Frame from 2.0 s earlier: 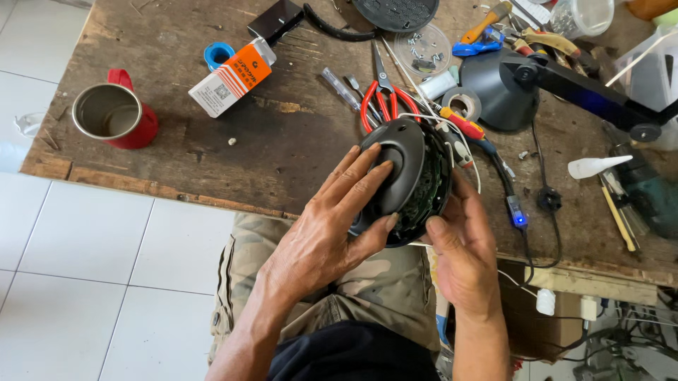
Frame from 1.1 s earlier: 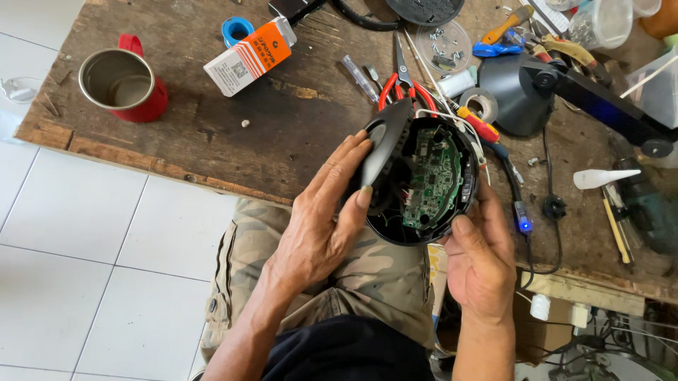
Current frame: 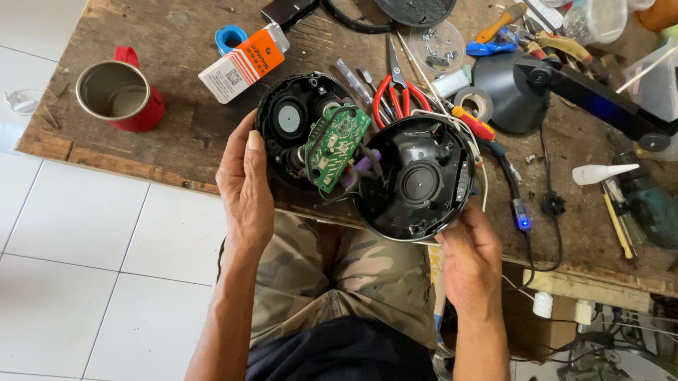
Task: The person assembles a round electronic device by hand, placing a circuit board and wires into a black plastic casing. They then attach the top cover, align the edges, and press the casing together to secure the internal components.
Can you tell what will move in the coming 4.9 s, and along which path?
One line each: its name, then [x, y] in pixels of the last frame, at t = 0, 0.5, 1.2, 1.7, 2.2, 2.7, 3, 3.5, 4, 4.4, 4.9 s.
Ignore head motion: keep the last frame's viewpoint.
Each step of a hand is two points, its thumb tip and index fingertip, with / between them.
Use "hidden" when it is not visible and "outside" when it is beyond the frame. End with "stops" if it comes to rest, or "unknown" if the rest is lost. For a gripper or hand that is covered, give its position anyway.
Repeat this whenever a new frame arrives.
black round casing cover: [414, 178] [415, 184] [407, 181] [406, 181] [396, 174] stops
black USB cable with blue light: [520, 213] [520, 213] [520, 213] [520, 213] [520, 213] [520, 213] [520, 213] [521, 219] [522, 225] [532, 224] [480, 252]
left hand: [249, 136]/[259, 110] [270, 150]/[235, 114] [376, 245]/[379, 178] [387, 243]/[389, 194] [374, 238]/[387, 186] [361, 242]/[381, 186] [360, 238]/[382, 190] [364, 238]/[381, 187] [364, 238]/[381, 188] [365, 236]/[381, 188] [374, 235]/[381, 188]
right hand: [452, 221]/[447, 197] [414, 205]/[419, 188] [405, 204]/[410, 186] [406, 195]/[405, 186] [424, 190]/[424, 187] [507, 266]/[507, 251] [469, 286]/[465, 275] [524, 164]/[522, 146] [519, 168]/[510, 145] [546, 161]/[539, 145] [495, 193]/[488, 188]

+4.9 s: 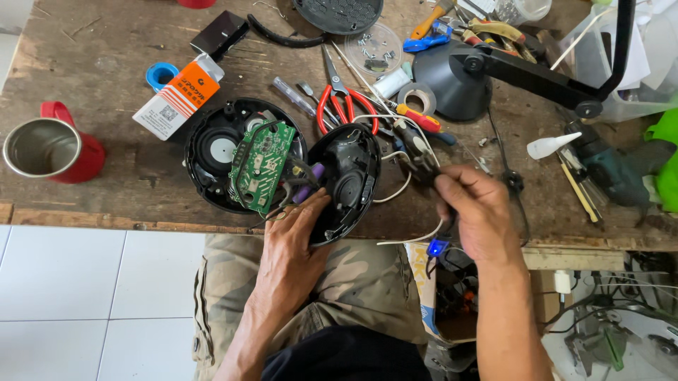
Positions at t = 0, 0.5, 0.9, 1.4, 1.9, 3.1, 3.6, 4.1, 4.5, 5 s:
black round casing cover: [343, 183] [343, 183] [342, 184] [321, 177] [289, 167] [325, 185] [342, 186] [341, 188] [332, 191] [330, 193]
black USB cable with blue light: [438, 243] [417, 251] [415, 251] [385, 236] [370, 219] [358, 204] [380, 228] [400, 251] stops
left hand: [331, 244]/[330, 198] [324, 244]/[328, 195] [322, 246]/[329, 197] [320, 226]/[314, 217] [301, 229]/[296, 218] [313, 235]/[306, 245] [320, 252]/[332, 207] [257, 269]/[253, 242] [222, 191]/[187, 163] [226, 191]/[199, 173]
right hand: [440, 184]/[433, 180] [403, 197]/[402, 189] [405, 200]/[406, 192] [373, 220]/[372, 211] [354, 206]/[350, 198] [354, 202]/[355, 202] [358, 207]/[360, 203] [361, 204]/[367, 207] [393, 194]/[385, 145] [367, 199]/[376, 143]

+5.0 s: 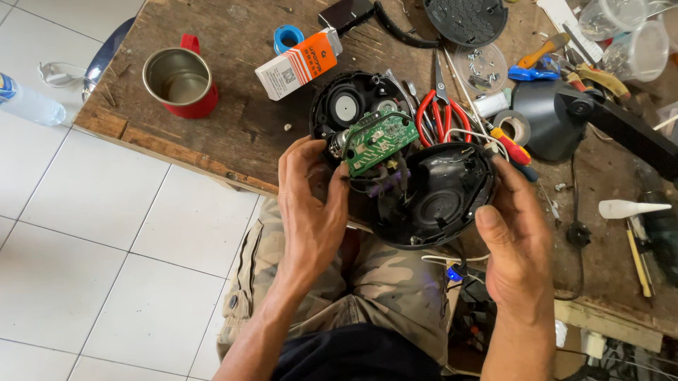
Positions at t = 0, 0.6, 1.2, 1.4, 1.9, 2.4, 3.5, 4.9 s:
left hand: [340, 167]/[319, 142] [318, 171]/[316, 161] [313, 285]/[280, 243] [325, 264]/[291, 218] [325, 246]/[291, 204] [324, 243]/[290, 204] [308, 240]/[280, 202] [301, 222]/[281, 195]
right hand: [485, 213]/[501, 160] [506, 219]/[512, 170] [401, 332]/[409, 298] [389, 307]/[405, 270] [395, 286]/[402, 259] [401, 281]/[405, 258] [406, 269]/[411, 247] [410, 263]/[411, 247]

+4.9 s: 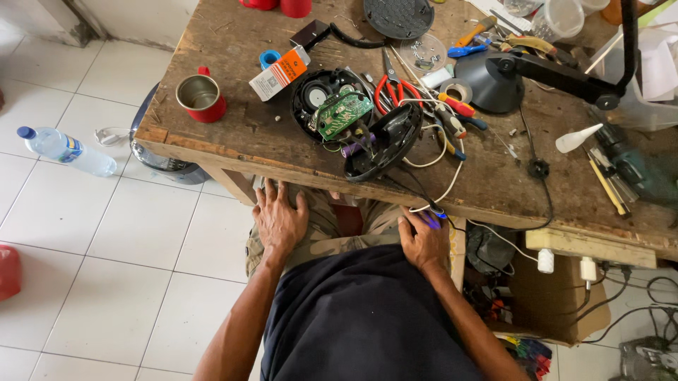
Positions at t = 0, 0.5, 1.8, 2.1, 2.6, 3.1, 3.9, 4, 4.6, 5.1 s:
left hand: [302, 196]/[284, 181] [298, 198]/[280, 179] [300, 205]/[282, 202] [262, 187]/[235, 196] [256, 206]/[229, 179] [329, 242]/[321, 210] [358, 242]/[354, 216] [361, 246]/[356, 222] [346, 225]/[351, 220] [299, 142]/[296, 128]
right hand: [399, 220]/[398, 207] [399, 226]/[402, 208] [378, 252]/[379, 231] [372, 250]/[372, 233] [358, 252]/[357, 235] [354, 252]/[351, 239] [365, 251]/[369, 239] [362, 250]/[371, 237] [358, 232]/[363, 209] [456, 147]/[449, 143]

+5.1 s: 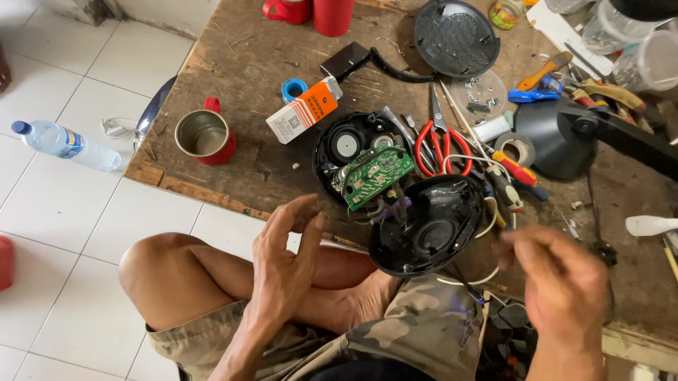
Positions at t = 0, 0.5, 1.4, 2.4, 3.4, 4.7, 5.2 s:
black round casing half with speakers: [361, 158] [361, 158] [361, 158] [361, 158] [361, 158] [364, 160] [372, 179]
black round casing cover: [427, 225] [427, 225] [431, 230] [427, 233] [420, 229] [415, 234] [415, 234]
green circuit board: [377, 176] [377, 175] [390, 175] [405, 204] [373, 191] [412, 218] [428, 230]
left hand: [318, 219]/[316, 199] [343, 202]/[343, 189] [364, 212]/[360, 176] [377, 230]/[393, 216] [318, 196]/[324, 196] [330, 194]/[318, 165] [340, 206]/[331, 176]
right hand: [521, 246]/[510, 236] [426, 152]/[410, 141] [477, 177]/[453, 167] [510, 233]/[493, 189] [442, 287]/[490, 189] [436, 224]/[424, 212] [465, 239]/[449, 235]

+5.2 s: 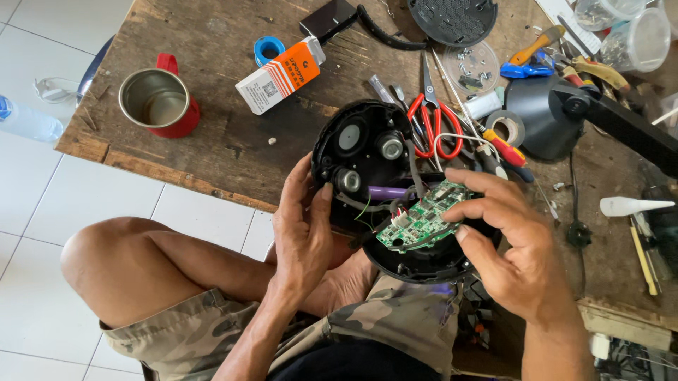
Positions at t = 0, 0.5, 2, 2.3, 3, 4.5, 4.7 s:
black round casing cover: [429, 233] [429, 233] [456, 222] [457, 219] [444, 220] [461, 206] [459, 204]
green circuit board: [424, 217] [432, 216] [439, 216] [448, 217] [451, 222] [464, 218] [464, 218]
left hand: [326, 188]/[315, 154] [424, 263]/[419, 205] [422, 258]/[436, 223] [429, 263]/[444, 227] [435, 274]/[450, 240] [424, 268]/[462, 240] [428, 269]/[462, 239]
right hand: [463, 226]/[446, 222] [470, 233]/[450, 234] [432, 289]/[506, 189] [439, 288]/[508, 188] [442, 294]/[504, 192] [438, 290]/[519, 192] [439, 290]/[519, 192]

